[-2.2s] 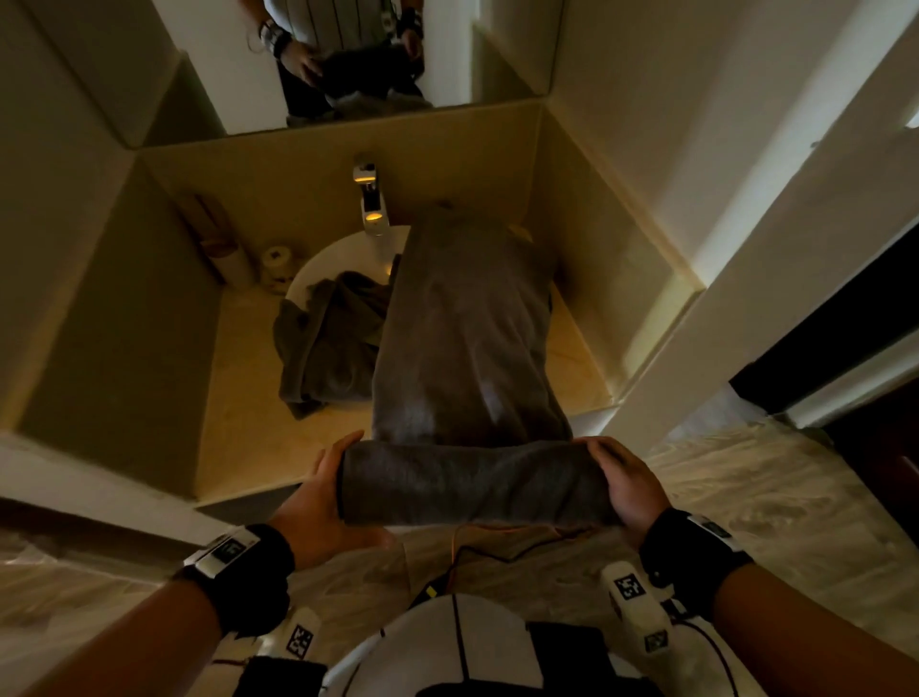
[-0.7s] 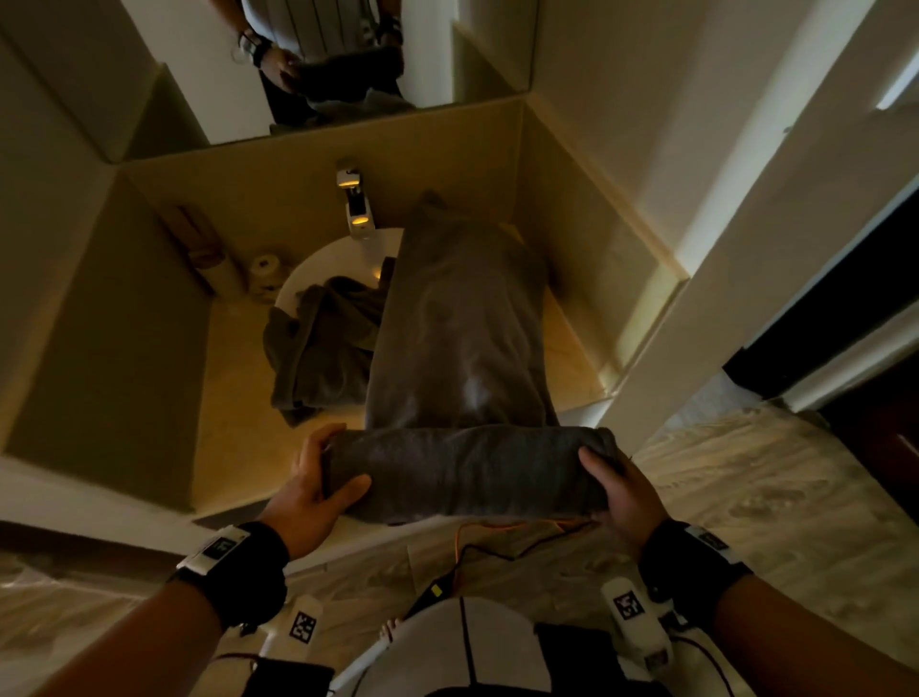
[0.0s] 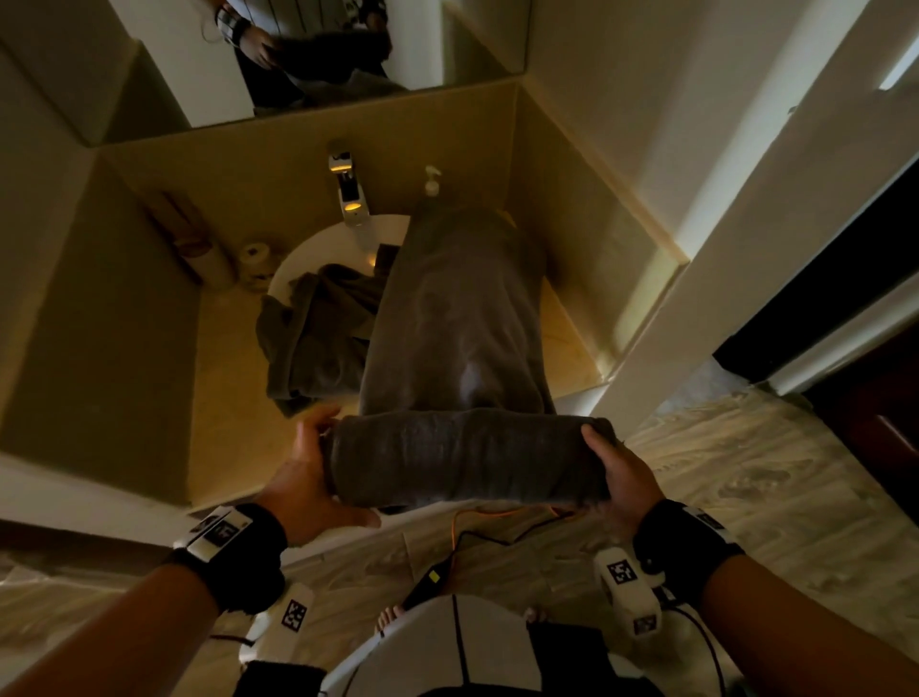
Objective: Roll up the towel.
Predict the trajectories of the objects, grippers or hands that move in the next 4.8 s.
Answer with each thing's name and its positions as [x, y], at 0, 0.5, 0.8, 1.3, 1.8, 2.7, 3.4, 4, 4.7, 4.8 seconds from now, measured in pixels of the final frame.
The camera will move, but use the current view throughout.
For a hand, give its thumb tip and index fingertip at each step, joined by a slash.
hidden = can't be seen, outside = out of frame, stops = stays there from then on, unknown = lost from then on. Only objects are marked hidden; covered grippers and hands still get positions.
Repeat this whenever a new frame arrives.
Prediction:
dark gray towel: [462, 414] [460, 415] [464, 429] [462, 425] [458, 427] [452, 426] [459, 431] [466, 367] outside outside
left hand: [380, 518]/[347, 408] [365, 504]/[353, 427] [360, 507]/[358, 442] [357, 483]/[350, 421] [357, 479]/[359, 439] [360, 472]/[352, 416] [360, 473]/[356, 417] [351, 393]/[348, 354] outside outside
right hand: [584, 425]/[569, 428] [583, 430]/[562, 436] [582, 442]/[572, 437] [557, 523]/[570, 429] [559, 480]/[572, 450] [565, 432]/[561, 438] [573, 428]/[558, 444] [592, 346]/[567, 360] outside outside

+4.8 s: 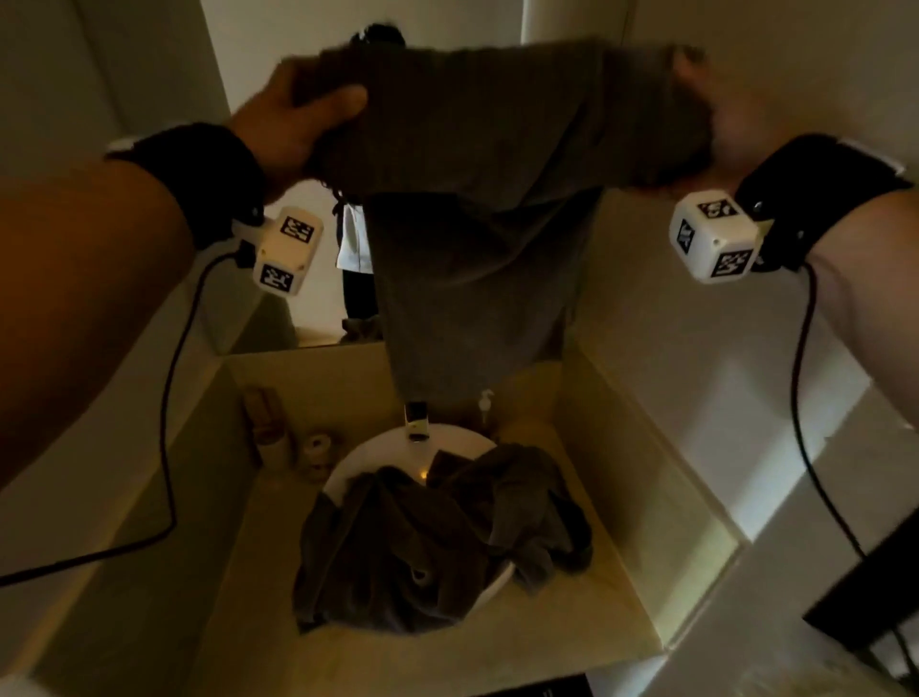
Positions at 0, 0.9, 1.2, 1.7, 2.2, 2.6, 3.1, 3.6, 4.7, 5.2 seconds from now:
dark gray towel: [491, 165] outside outside outside outside outside outside outside outside outside
left hand: [371, 97]/[335, 73] outside outside outside outside outside outside outside outside outside
right hand: [678, 60]/[630, 105] outside outside outside outside outside [578, 618]/[562, 636] [482, 565]/[469, 549] [506, 493]/[516, 496] [522, 595]/[533, 578]

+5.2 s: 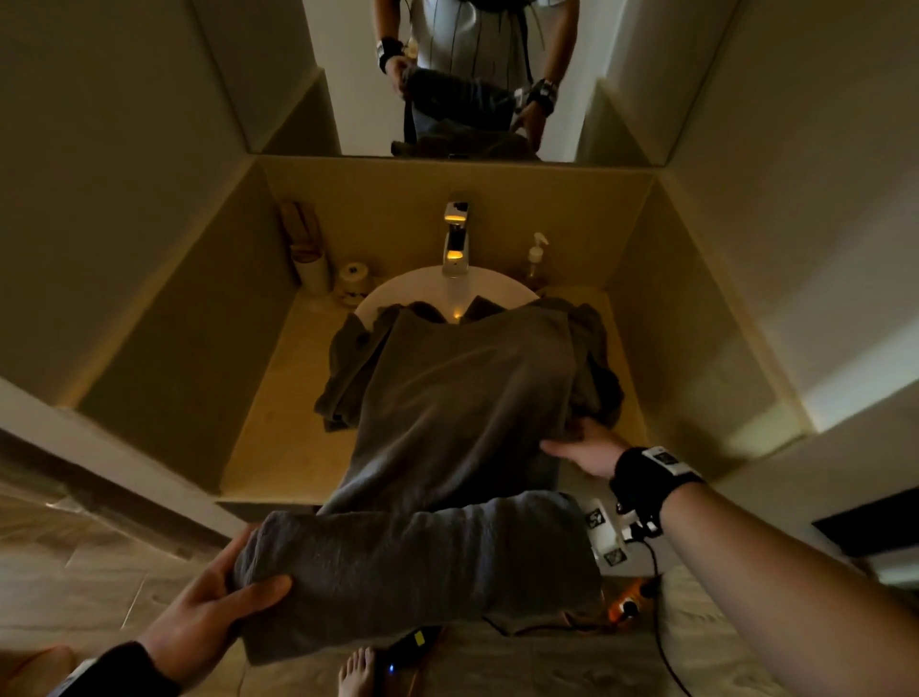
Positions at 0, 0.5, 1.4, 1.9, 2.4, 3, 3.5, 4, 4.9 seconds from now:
dark gray towel: [434, 525] [429, 539] [445, 578] [452, 571] [452, 557] [447, 545] [451, 549] [453, 530] [453, 533]
left hand: [285, 624]/[310, 528] [268, 621]/[307, 522] [295, 638]/[319, 557] [318, 637]/[317, 524] outside/[339, 527] [304, 633]/[316, 535] [317, 593]/[324, 553] [332, 545]/[336, 516] [344, 582]/[343, 521]
right hand: [536, 437]/[551, 427] [592, 505]/[577, 483] [577, 670]/[578, 588] [562, 606]/[554, 579] [572, 566]/[573, 527] [555, 671]/[570, 555] [565, 618]/[573, 559] [561, 539]/[561, 526] [565, 538]/[557, 539]

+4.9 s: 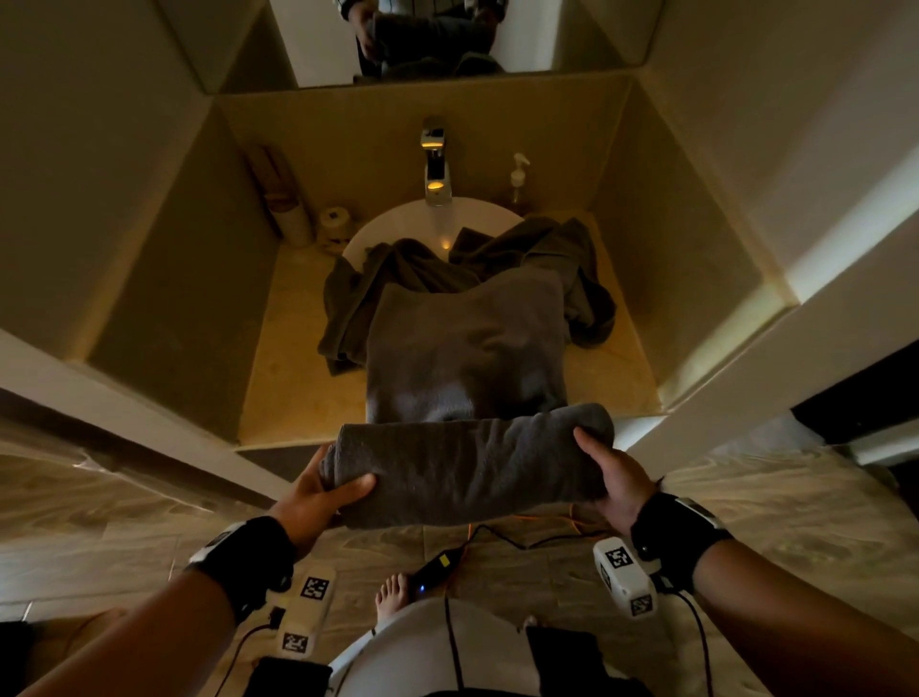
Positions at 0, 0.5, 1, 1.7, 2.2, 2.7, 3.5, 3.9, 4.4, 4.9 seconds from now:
dark gray towel: [468, 438] [466, 434] [464, 425] [465, 421] [459, 428] [462, 437] [468, 377] [461, 340] [437, 313] [411, 306]
left hand: [374, 484]/[363, 442] [368, 447]/[343, 423] [381, 473]/[357, 422] [380, 486]/[364, 399] [370, 473]/[360, 417] [377, 459]/[365, 424] [360, 350]/[349, 313] [364, 357]/[323, 285] [342, 307]/[306, 264] [309, 307]/[299, 247]
right hand: [571, 429]/[563, 437] [574, 424]/[571, 417] [575, 419]/[565, 423] [566, 403]/[565, 411] [543, 488]/[570, 405] [551, 435]/[559, 416] [557, 344]/[572, 312] [559, 279]/[559, 273] [534, 254]/[522, 262] [495, 275]/[511, 257]

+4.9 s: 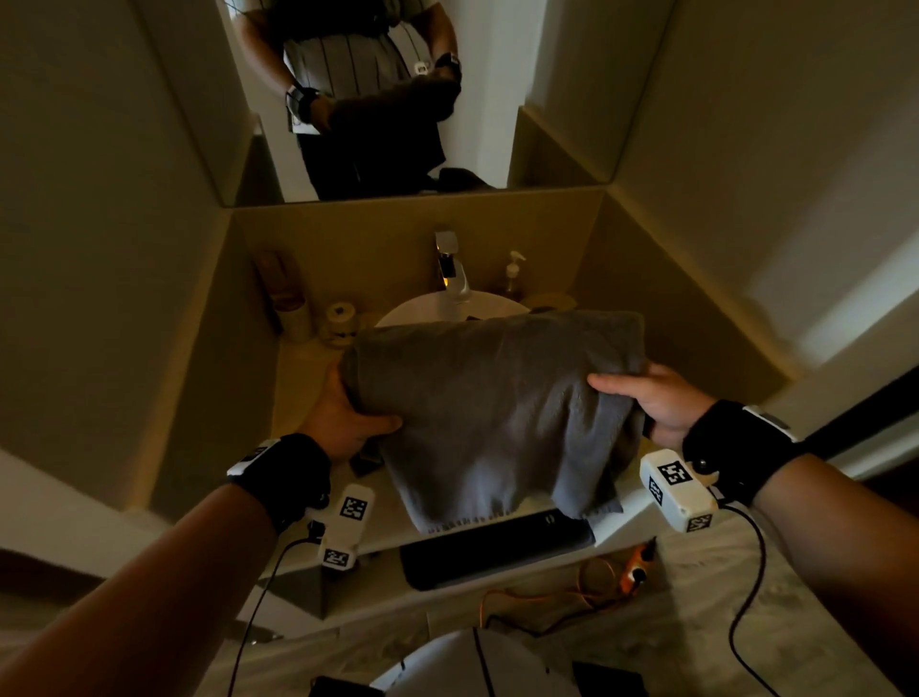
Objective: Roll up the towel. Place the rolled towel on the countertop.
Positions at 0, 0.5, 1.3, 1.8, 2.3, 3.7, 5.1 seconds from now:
dark gray towel: [495, 410] [537, 387] [577, 357] [532, 351] [535, 350] [565, 315] [613, 282]
left hand: [402, 422]/[358, 356] [441, 411]/[401, 348] [472, 361]/[430, 326] [412, 332]/[409, 336] [444, 369]/[406, 313] [458, 329]/[436, 334] [599, 295]/[588, 302]
right hand: [588, 380]/[578, 358] [629, 330]/[606, 337] [640, 291]/[614, 300] [623, 332]/[609, 297] [616, 301]/[592, 315] [628, 320]/[633, 296] [615, 381]/[650, 335]

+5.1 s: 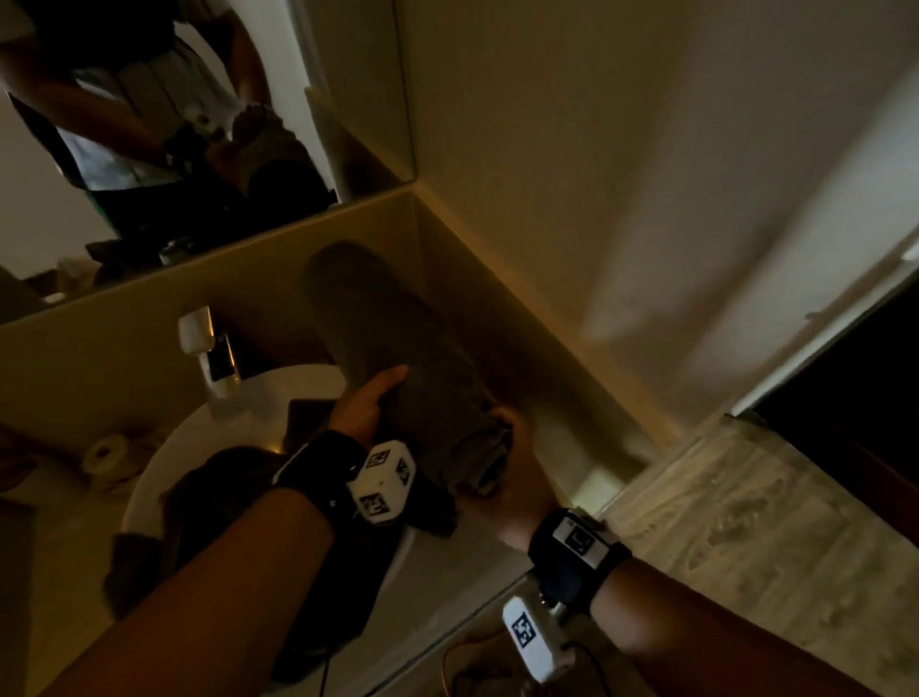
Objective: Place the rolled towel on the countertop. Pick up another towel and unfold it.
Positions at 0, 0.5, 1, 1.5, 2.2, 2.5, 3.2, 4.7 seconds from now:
dark gray towel: [406, 366] [458, 353] [457, 373] [454, 386] [500, 519] stops
dark gray towel: [323, 553] [323, 553] [323, 553] [337, 521] [326, 492] [252, 478] [193, 470] [288, 527]
left hand: [413, 366]/[412, 365] [476, 364]/[465, 372] [436, 394]/[415, 374] [416, 407]/[397, 405] [291, 331]/[285, 360] outside outside [228, 541]/[232, 561]
right hand: [456, 490]/[485, 411] [508, 418]/[507, 408] [485, 439]/[508, 416] [492, 470]/[525, 419] [382, 424]/[384, 376] [326, 324]/[319, 315] [266, 220]/[230, 229] [347, 594]/[335, 590]

